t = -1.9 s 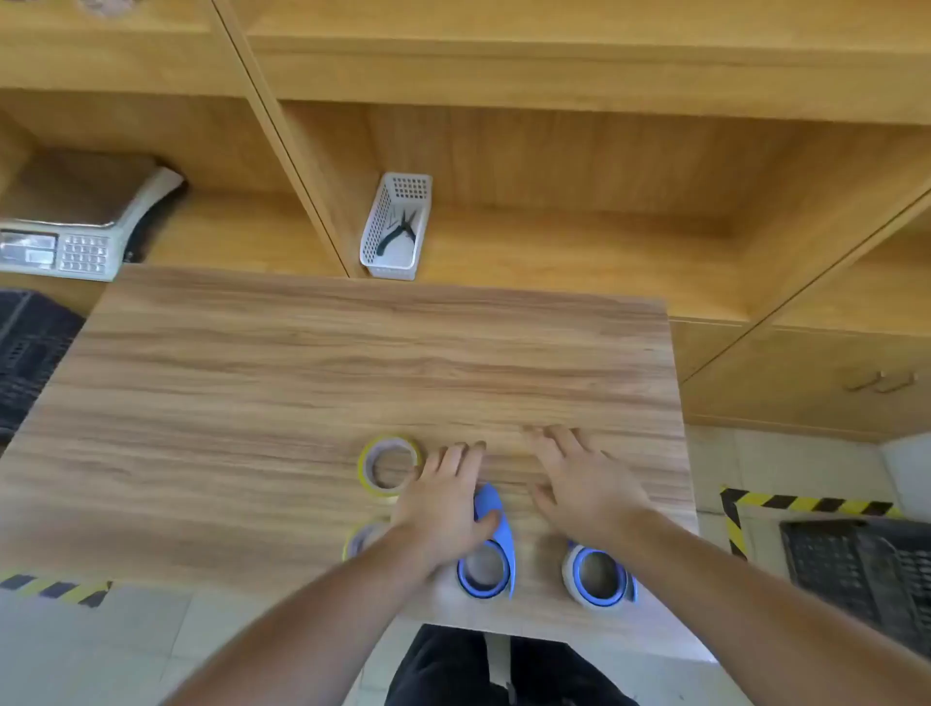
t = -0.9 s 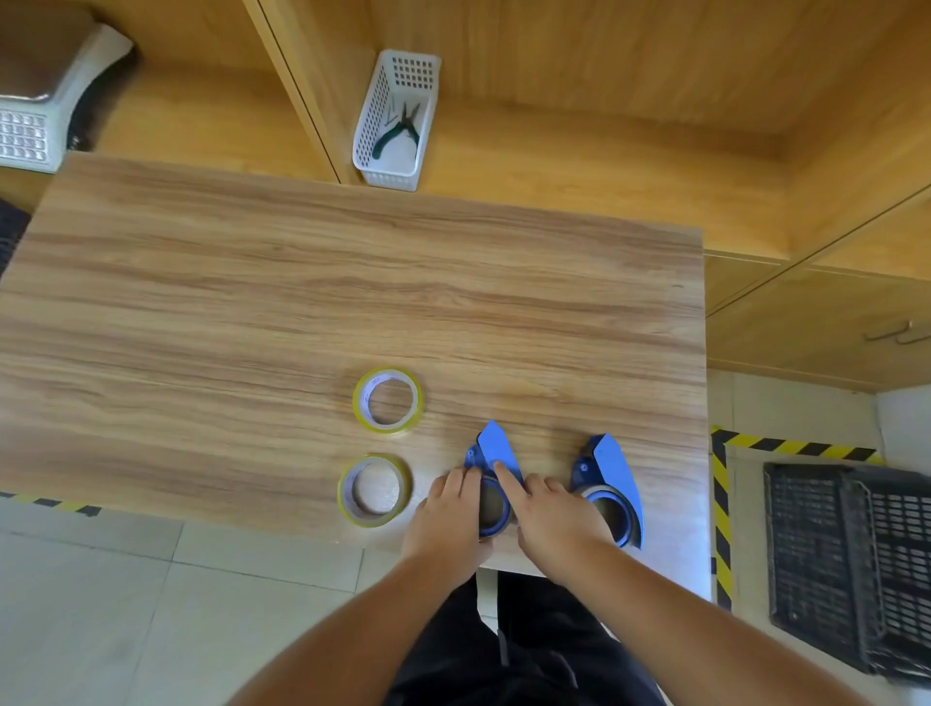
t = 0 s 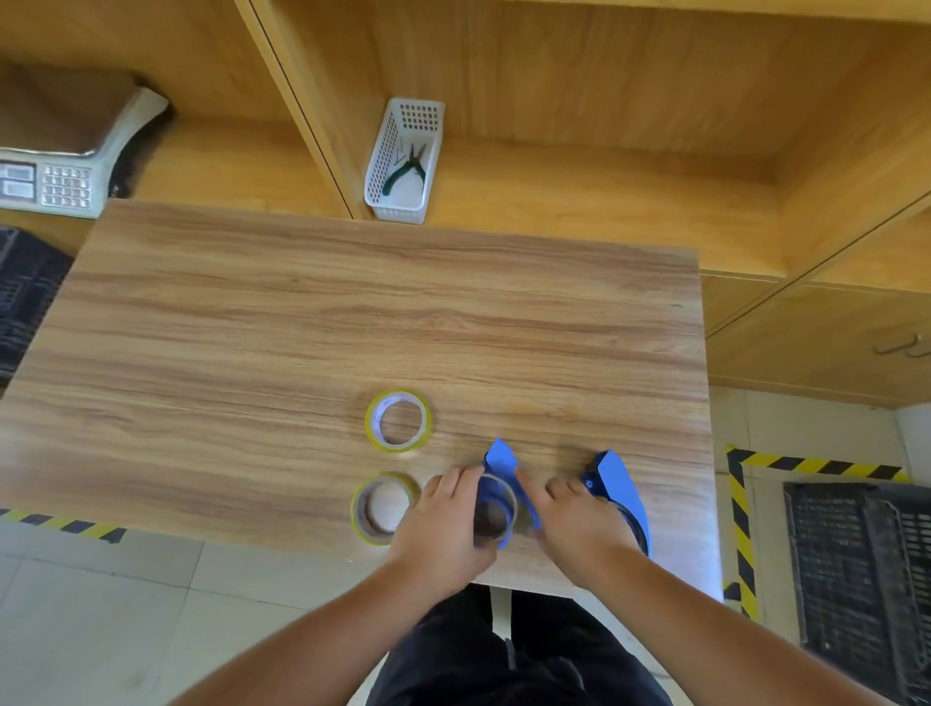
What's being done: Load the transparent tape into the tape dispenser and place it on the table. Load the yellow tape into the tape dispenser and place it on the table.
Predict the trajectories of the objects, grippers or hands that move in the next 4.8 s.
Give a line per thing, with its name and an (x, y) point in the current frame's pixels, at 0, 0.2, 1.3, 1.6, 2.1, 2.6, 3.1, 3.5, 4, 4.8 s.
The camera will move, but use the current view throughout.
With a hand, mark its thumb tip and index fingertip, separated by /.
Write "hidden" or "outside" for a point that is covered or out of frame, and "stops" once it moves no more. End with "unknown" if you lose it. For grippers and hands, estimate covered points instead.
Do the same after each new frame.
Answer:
small blue tape dispenser: (503, 483) (509, 502) stops
large blue tape dispenser: (615, 495) (615, 495) (615, 495) (632, 499) (629, 501) (634, 508) (639, 505) (621, 508) stops
transparent tape roll with red-printed core: (487, 509) (500, 444) (512, 378) stops
transparent tape roll with white core: (612, 531) (612, 531) (612, 531) (614, 533) (614, 534) (614, 542) (636, 542) (632, 407) (620, 397) (614, 398)
left hand: (491, 534)/(481, 461) (504, 471)/(490, 404) (564, 438)/(550, 376) (604, 545)/(599, 487) (619, 564)/(603, 491) (611, 572)/(609, 495) (635, 573)/(628, 487) (645, 443)/(619, 369) (627, 427)/(611, 359) (538, 430)/(514, 362)
right hand: (544, 526)/(526, 461) (556, 495)/(552, 435) (643, 494)/(651, 451) (640, 523)/(643, 469) (654, 544)/(638, 478) (681, 544)/(647, 478) (665, 535)/(652, 477) (698, 514)/(701, 456) (696, 509)/(703, 458) (580, 488)/(572, 432)

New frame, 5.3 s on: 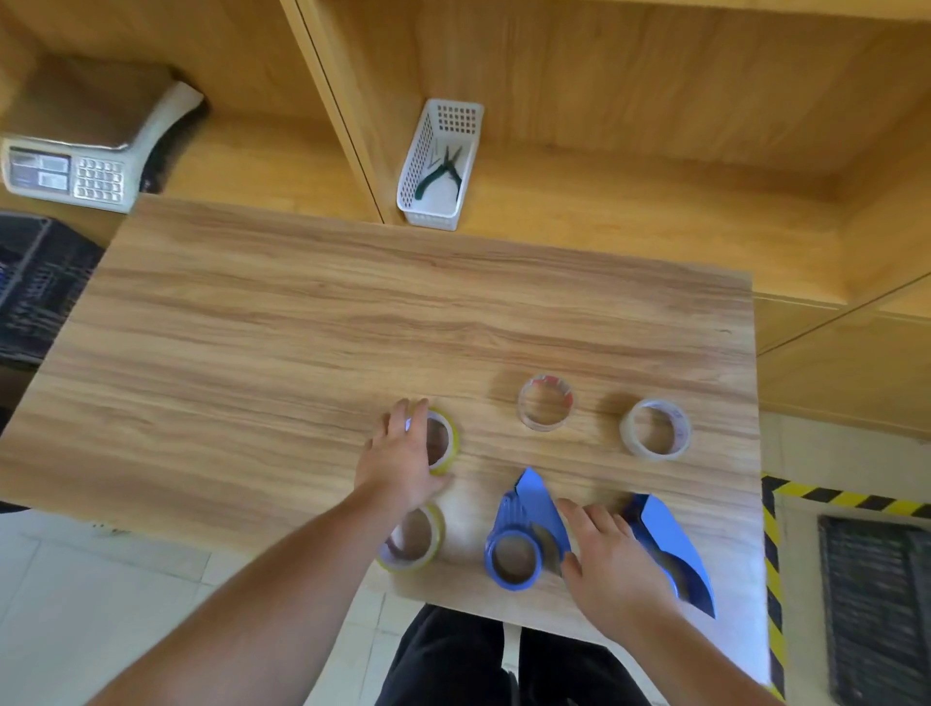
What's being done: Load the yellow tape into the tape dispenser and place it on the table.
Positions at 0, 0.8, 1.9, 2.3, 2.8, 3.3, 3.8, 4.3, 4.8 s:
large blue tape dispenser: (662, 547) (662, 547) (662, 547) (662, 547) (662, 547) (644, 558) (670, 558) (681, 561) (680, 561)
yellow tape roll: (429, 440) (473, 503) (516, 558) stops
yellow tape roll: (409, 534) (409, 534) (409, 534) (409, 534) (411, 531) (491, 531) (645, 590) (660, 594) (650, 589)
left hand: (454, 474)/(424, 395) (489, 547)/(474, 453) (523, 599)/(519, 502) (529, 576)/(500, 496) (434, 569)/(411, 486) (509, 574)/(485, 476) (664, 636)/(640, 522) (684, 642)/(650, 540) (674, 636)/(640, 540)
right hand: (569, 548)/(561, 490) (571, 557)/(555, 506) (585, 574)/(556, 517) (588, 574)/(556, 515) (579, 571)/(557, 513) (644, 581)/(627, 539) (723, 609)/(697, 549) stops

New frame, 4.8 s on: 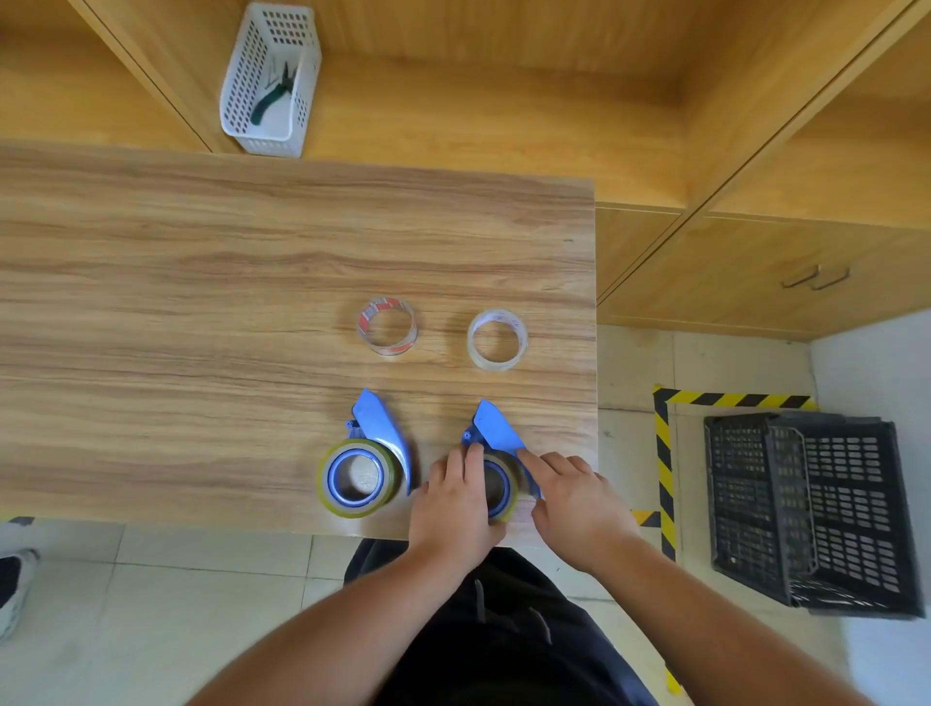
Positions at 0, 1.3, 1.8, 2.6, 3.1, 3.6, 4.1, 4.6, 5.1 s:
small blue tape dispenser: (370, 448) (366, 444) (367, 416) (436, 303) (440, 278) (410, 327) (387, 365) (375, 399) (355, 441)
large blue tape dispenser: (496, 454) (481, 436) stops
yellow tape roll: (358, 477) (358, 478) (361, 452) (398, 356) (411, 340) (415, 411) (400, 461) (377, 488) (389, 484)
left hand: (504, 523)/(476, 444) (348, 463)/(342, 445) (348, 441)/(338, 420) (371, 354)/(365, 306) (389, 387)/(360, 304) (369, 377)/(393, 320) (338, 385)/(356, 385) (299, 426)/(342, 424) (330, 375)/(325, 400)
right hand: (541, 495)/(523, 441) (367, 461)/(399, 427) (356, 431)/(392, 403) (418, 352)/(431, 324) (417, 334)/(421, 333) (418, 399)/(374, 361) (389, 440)/(344, 408) (369, 473)/(334, 443) (362, 475)/(322, 448)

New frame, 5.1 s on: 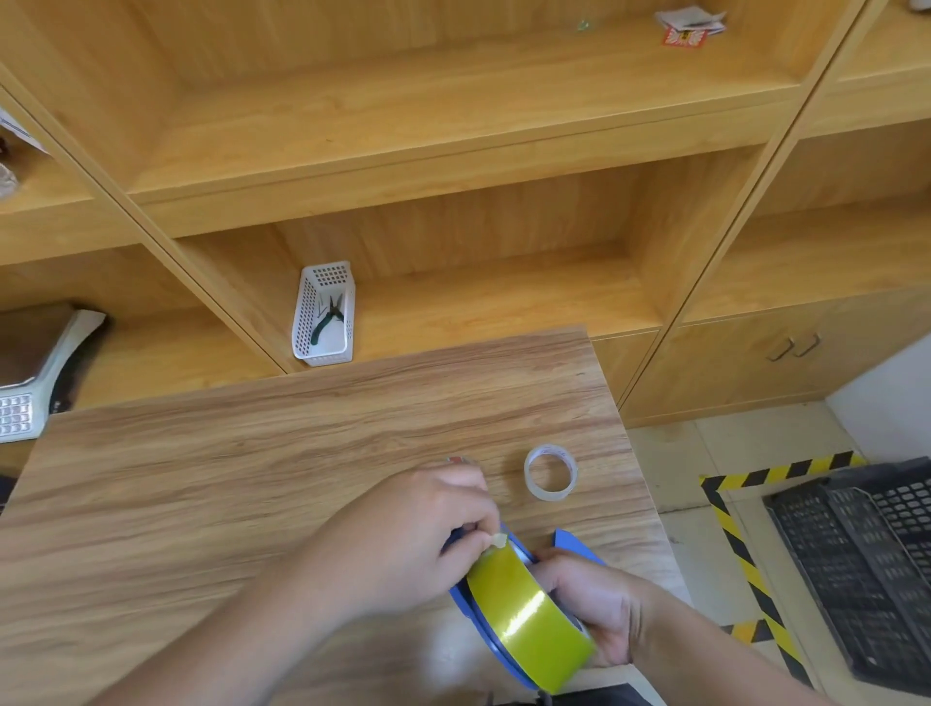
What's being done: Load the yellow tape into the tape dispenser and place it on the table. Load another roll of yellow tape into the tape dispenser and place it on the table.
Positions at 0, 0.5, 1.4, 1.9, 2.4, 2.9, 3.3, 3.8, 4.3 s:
small blue tape dispenser: (495, 582) (496, 565) (477, 568) (460, 613) (414, 600) (400, 619) (434, 602) stops
yellow tape roll: (529, 613) (542, 601) (530, 630) (529, 673) (482, 654) (423, 676) (438, 636) stops
left hand: (483, 529)/(484, 548) (503, 494)/(507, 501) (444, 458)/(441, 466) (441, 567)/(457, 558) (417, 528)/(450, 532) (384, 568)/(422, 587) (393, 636)/(403, 626) (404, 640)/(415, 625) (405, 644)/(418, 630)
right hand: (506, 611)/(468, 595) (511, 602)/(493, 602) (519, 622)/(484, 601) (496, 653)/(444, 615) (556, 626)/(533, 607) (425, 664)/(419, 634) (454, 622)/(461, 617) (456, 612)/(469, 578) (450, 620)/(470, 581)

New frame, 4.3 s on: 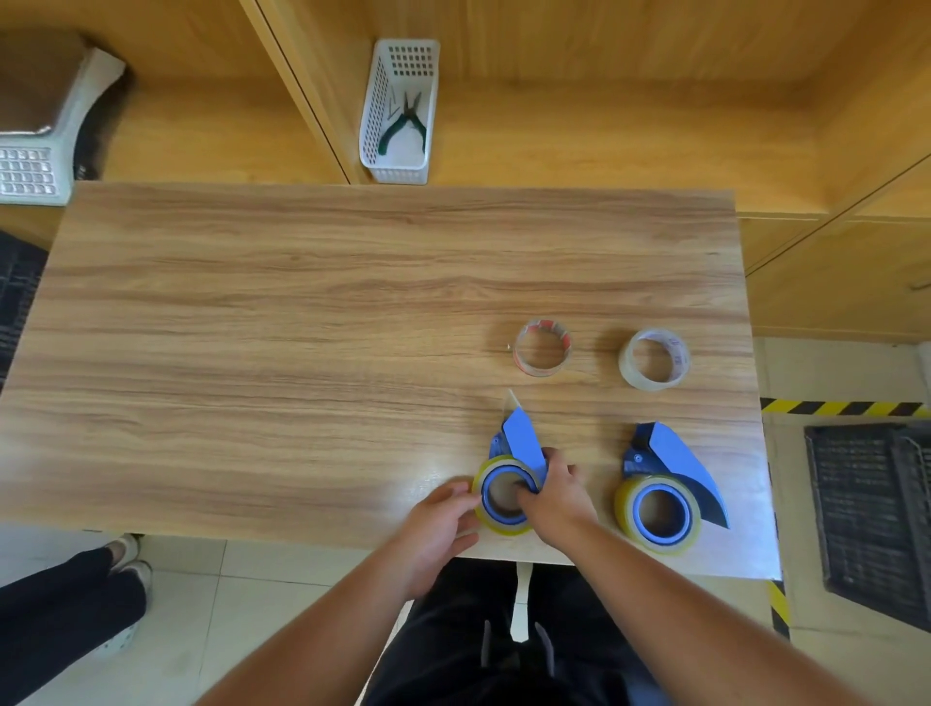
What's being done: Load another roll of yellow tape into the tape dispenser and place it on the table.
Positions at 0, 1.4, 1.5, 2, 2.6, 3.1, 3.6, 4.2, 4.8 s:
small blue tape dispenser: (515, 464) (553, 480) stops
large blue tape dispenser: (665, 482) (675, 476) (687, 474) (808, 410) (855, 404) (803, 440) (769, 488) (770, 503) (733, 506)
yellow tape roll: (658, 511) (667, 510) (677, 509) (768, 453) (861, 470) (840, 523) (756, 548) (774, 556) (746, 576)
left hand: (477, 498)/(489, 487) (655, 503)/(630, 488) (665, 502)/(634, 479) (764, 435)/(731, 434) (877, 472)/(853, 385) (843, 485)/(831, 447) (775, 477)/(751, 487) (781, 403)/(759, 408) (712, 357)/(702, 371)
right hand: (518, 483)/(541, 451) (683, 502)/(684, 454) (689, 497)/(691, 448) (768, 447)/(774, 389) (829, 466)/(772, 431) (802, 510)/(719, 465) (745, 548)/(681, 516) (743, 547)/(730, 538) (740, 574)/(675, 521)

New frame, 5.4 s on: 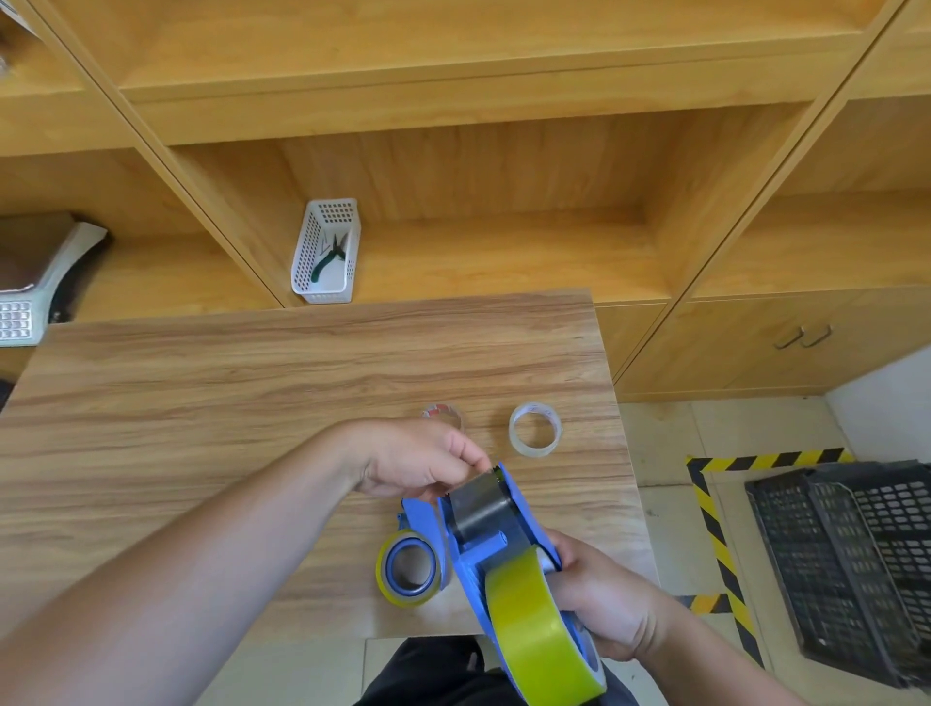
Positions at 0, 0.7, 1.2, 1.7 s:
large blue tape dispenser: (500, 555) (507, 534) (551, 538) (535, 544)
yellow tape roll: (544, 627) (529, 595) (538, 574) (529, 575)
left hand: (457, 494)/(487, 502) (484, 488)/(486, 494) (484, 553)/(490, 559) (512, 569)/(495, 551)
right hand: (512, 601)/(475, 565) (500, 582)/(471, 559) (550, 574)/(545, 554) (544, 568)/(549, 535)

